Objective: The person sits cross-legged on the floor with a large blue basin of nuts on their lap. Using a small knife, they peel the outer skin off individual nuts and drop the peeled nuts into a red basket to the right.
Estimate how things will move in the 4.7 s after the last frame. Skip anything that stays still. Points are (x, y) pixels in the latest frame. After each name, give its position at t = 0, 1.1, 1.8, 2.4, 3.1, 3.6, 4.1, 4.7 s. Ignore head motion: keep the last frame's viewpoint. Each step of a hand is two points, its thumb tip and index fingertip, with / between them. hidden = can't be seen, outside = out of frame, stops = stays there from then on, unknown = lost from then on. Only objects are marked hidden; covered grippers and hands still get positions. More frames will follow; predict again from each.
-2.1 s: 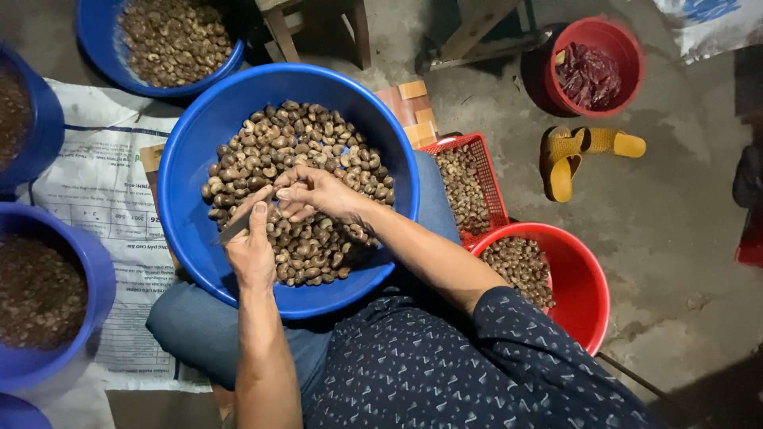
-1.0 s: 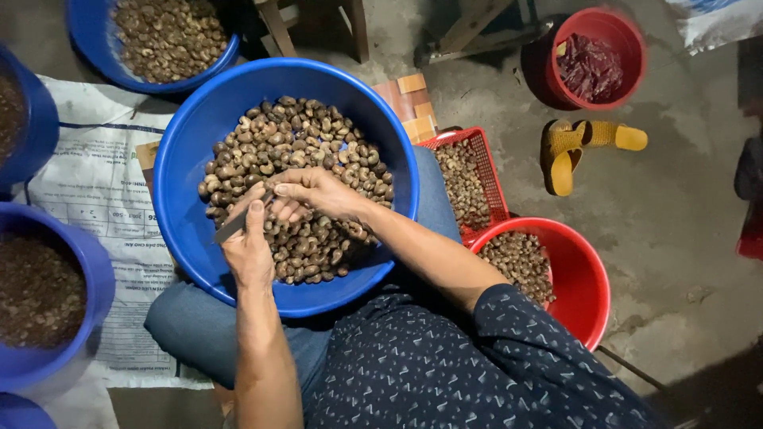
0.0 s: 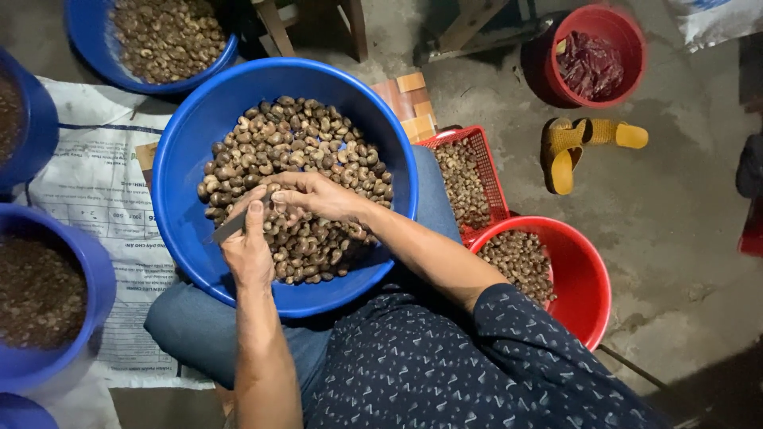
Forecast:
small knife: (234, 223) (235, 220) (217, 210) (215, 223) (227, 212) (249, 212) (246, 217) (245, 218)
left hand: (257, 205)/(262, 193) (255, 203)/(259, 192) (234, 190)/(239, 181) (229, 203)/(234, 191) (243, 191)/(250, 181) (265, 192)/(272, 183) (264, 195)/(272, 186) (264, 197)/(273, 190)
right hand: (277, 193)/(262, 183) (280, 194)/(263, 180) (480, 162)/(480, 152) (500, 197)/(508, 184) (302, 209)/(296, 205) (293, 197)/(285, 178) (291, 193)/(284, 177) (291, 195)/(284, 188)

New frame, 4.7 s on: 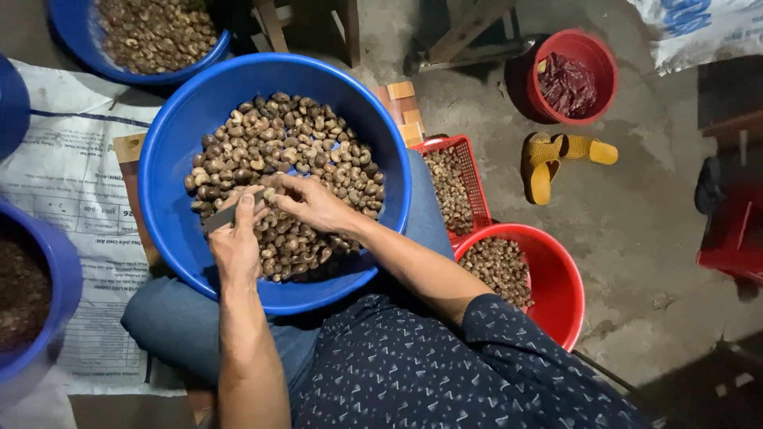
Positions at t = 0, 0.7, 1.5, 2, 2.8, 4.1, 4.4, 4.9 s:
small knife: (225, 216) (228, 215) (234, 217) (225, 217) (221, 218) (225, 216) (218, 214) (210, 221)
brown cashew nut: (268, 194) (271, 196) (273, 195) (270, 188) (270, 187) (272, 187) (324, 153) hidden
left hand: (247, 196)/(255, 188) (248, 195)/(259, 188) (262, 191)/(266, 184) (248, 193)/(259, 182) (240, 196)/(247, 186) (243, 194)/(251, 185) (237, 195)/(246, 186) (232, 196)/(238, 190)
right hand: (274, 195)/(267, 187) (275, 198)/(266, 180) (278, 196)/(264, 186) (277, 190)/(260, 183) (278, 187)/(261, 181) (279, 187)/(263, 179) (331, 161)/(323, 149) (491, 227)/(488, 230)

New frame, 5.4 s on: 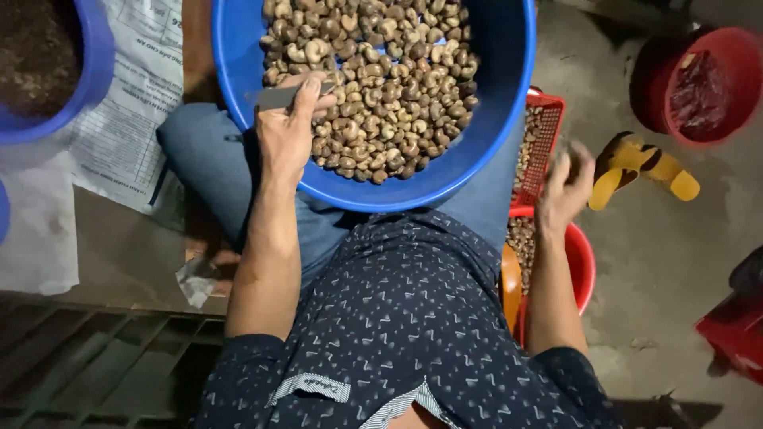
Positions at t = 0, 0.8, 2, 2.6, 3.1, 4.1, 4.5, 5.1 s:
small knife: (285, 97) (299, 113) (297, 128) (291, 126) (289, 124) (297, 127) stops
left hand: (315, 86)/(320, 72) (328, 97)/(337, 88) (328, 112)/(339, 101) (324, 110)/(335, 101) (321, 108)/(331, 96) (330, 110)/(339, 100) stops
right hand: (563, 157)/(570, 145) (355, 140)/(345, 130) (351, 117)/(347, 96) (349, 123)/(348, 99) (353, 121)/(349, 107) (361, 116)/(346, 102) (361, 117)/(346, 94) (358, 118)/(349, 95)

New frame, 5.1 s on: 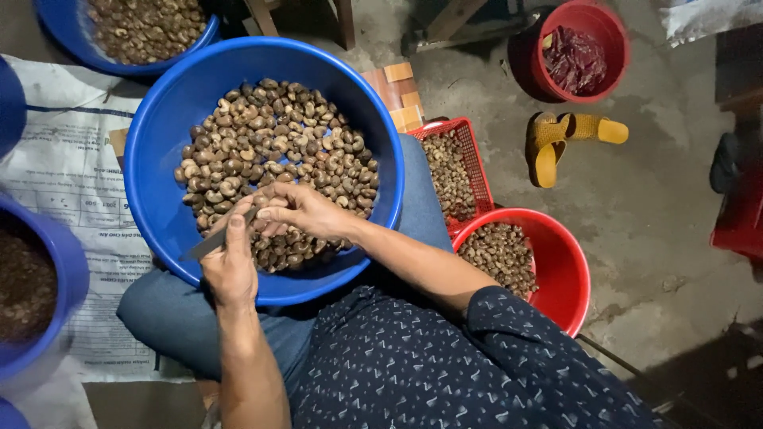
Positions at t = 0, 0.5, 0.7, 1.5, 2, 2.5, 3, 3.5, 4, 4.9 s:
small knife: (213, 242) (208, 238) (204, 244) (207, 232) (221, 233) (225, 236) (224, 241) stops
left hand: (237, 217)/(243, 203) (224, 215)/(233, 205) (221, 218)/(230, 208) (223, 212)/(229, 199) (238, 213)/(245, 204) (241, 215)/(250, 205) (239, 217)/(248, 206) (250, 219)/(256, 210) stops
right hand: (265, 211)/(253, 197) (265, 202)/(259, 198) (309, 179)/(310, 170) (497, 202)/(503, 204) (302, 211)/(281, 208) (301, 216)/(298, 212) (282, 209)/(272, 197) (277, 217)/(271, 202) stops

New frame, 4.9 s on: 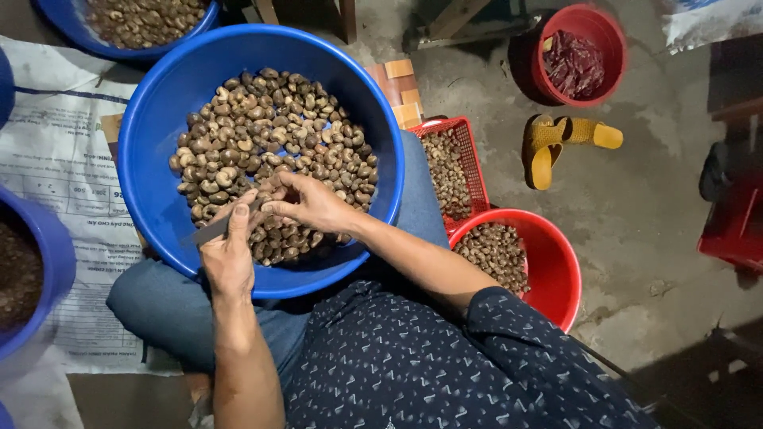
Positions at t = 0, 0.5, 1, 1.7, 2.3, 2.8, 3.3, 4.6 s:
brown cashew nut: (265, 200) (265, 200) (265, 200) (267, 199) (265, 197) (267, 200) (327, 177) hidden
right hand: (269, 205)/(266, 186) (265, 209)/(272, 196) (267, 204)/(274, 194) (270, 205)/(277, 194) (269, 205)/(266, 190) (268, 204)/(272, 189) (328, 183)/(331, 165) (307, 172)/(296, 167)

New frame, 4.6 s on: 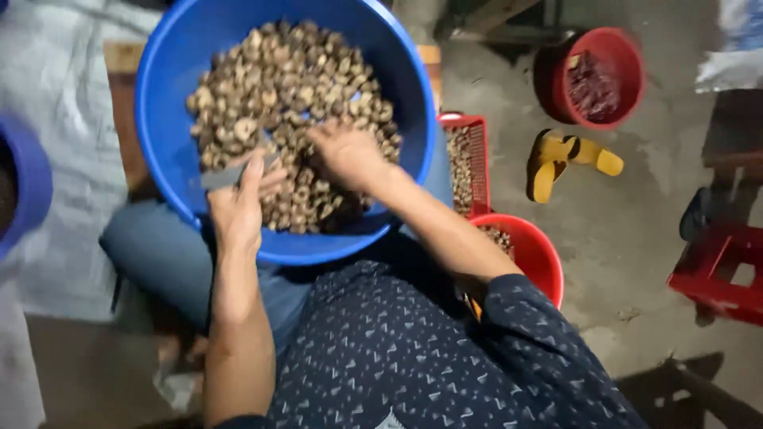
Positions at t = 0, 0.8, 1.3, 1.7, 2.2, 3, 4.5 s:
small knife: (229, 175) (239, 186) (236, 186) (236, 188) (239, 189) (241, 191) (217, 185)
left hand: (257, 161)/(261, 153) (264, 168)/(273, 160) (265, 171)/(271, 163) (265, 172)/(271, 164) (267, 173)/(273, 164) (264, 171)/(269, 161) (240, 163)/(247, 154)
right hand: (327, 144)/(316, 136) (295, 163)/(290, 153) (298, 166)/(290, 148) (301, 164)/(300, 164) (296, 172)/(303, 168) (292, 179)/(298, 169) (490, 217)/(484, 226)

